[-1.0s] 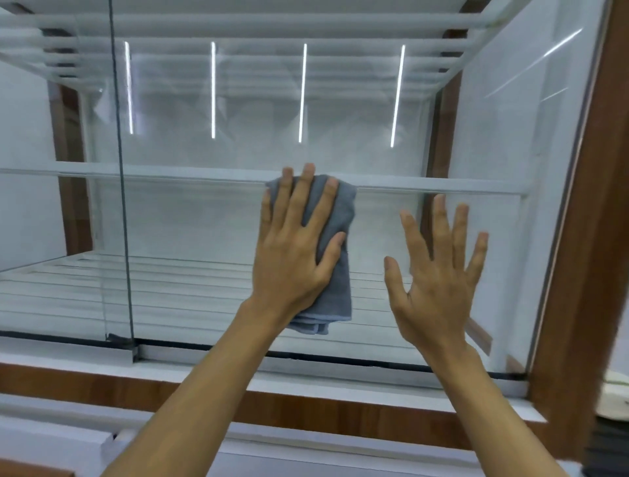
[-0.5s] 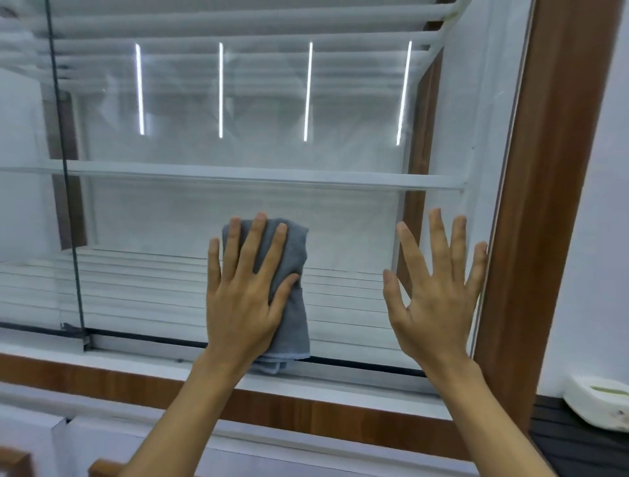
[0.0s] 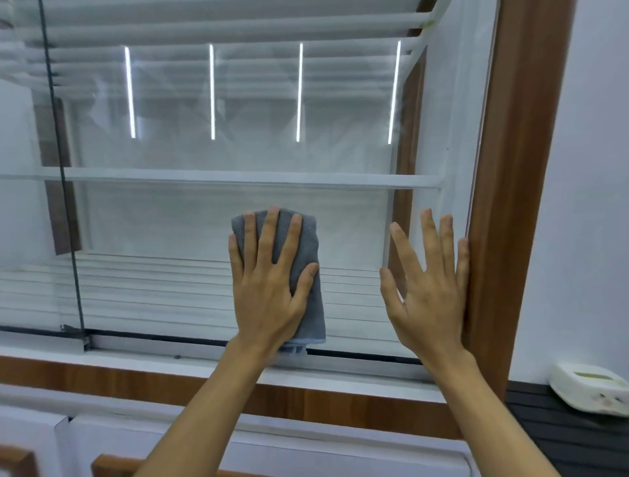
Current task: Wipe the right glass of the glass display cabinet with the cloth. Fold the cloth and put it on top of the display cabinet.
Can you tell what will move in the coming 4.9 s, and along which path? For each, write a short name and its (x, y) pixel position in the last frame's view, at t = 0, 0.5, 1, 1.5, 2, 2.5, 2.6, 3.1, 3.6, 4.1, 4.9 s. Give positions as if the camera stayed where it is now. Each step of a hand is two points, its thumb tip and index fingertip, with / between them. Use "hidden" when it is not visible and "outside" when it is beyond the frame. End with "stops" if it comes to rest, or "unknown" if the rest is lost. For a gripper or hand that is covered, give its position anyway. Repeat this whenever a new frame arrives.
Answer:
gray-blue cloth: (285, 277) (304, 278) (276, 257) (306, 289) (389, 258) (352, 283) (329, 272) (405, 266) (362, 280) (352, 276) outside
left hand: (313, 258)/(292, 212) (327, 265)/(315, 218) (305, 233)/(277, 188) (325, 266)/(313, 225) (421, 240)/(409, 190) (376, 261)/(356, 213) (353, 245)/(332, 201) (434, 250)/(427, 201) (381, 260)/(371, 216) (373, 247)/(352, 200) outside
right hand: (382, 261)/(401, 216) (386, 261)/(402, 218) (384, 261)/(402, 217) (388, 263)/(405, 216) (456, 245)/(483, 195) (457, 248)/(497, 197) (456, 248)/(496, 197) (456, 248)/(496, 197) (452, 247)/(489, 197) (370, 232)/(371, 210) outside

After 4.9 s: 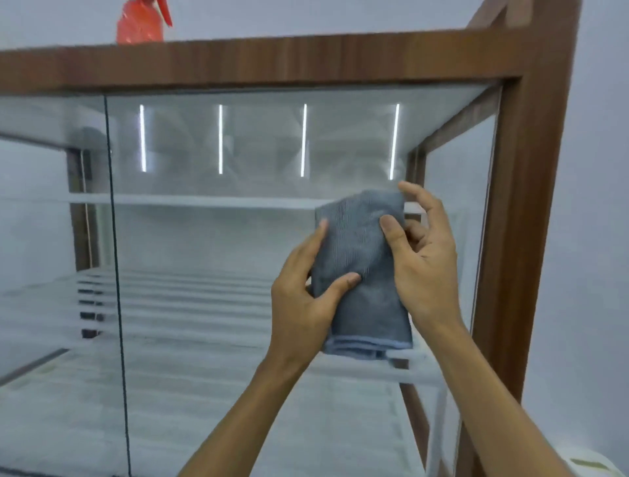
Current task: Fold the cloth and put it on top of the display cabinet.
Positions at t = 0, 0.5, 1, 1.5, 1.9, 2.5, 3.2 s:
gray-blue cloth: (363, 273) (407, 129) (414, 2) (408, 45) (406, 55) (403, 51) (401, 50)
left hand: (352, 273)/(324, 220) (405, 114)/(377, 74) (409, 20)/outside (401, 45)/(393, 15) (395, 37)/(386, 40) (387, 55)/(386, 20) (373, 54)/(369, 23)
right hand: (385, 216)/(398, 186) (411, 124)/(427, 62) (410, 20)/outside (415, 27)/(409, 16) (415, 32)/(408, 28) (418, 38)/(411, 17) (414, 44)/(413, 25)

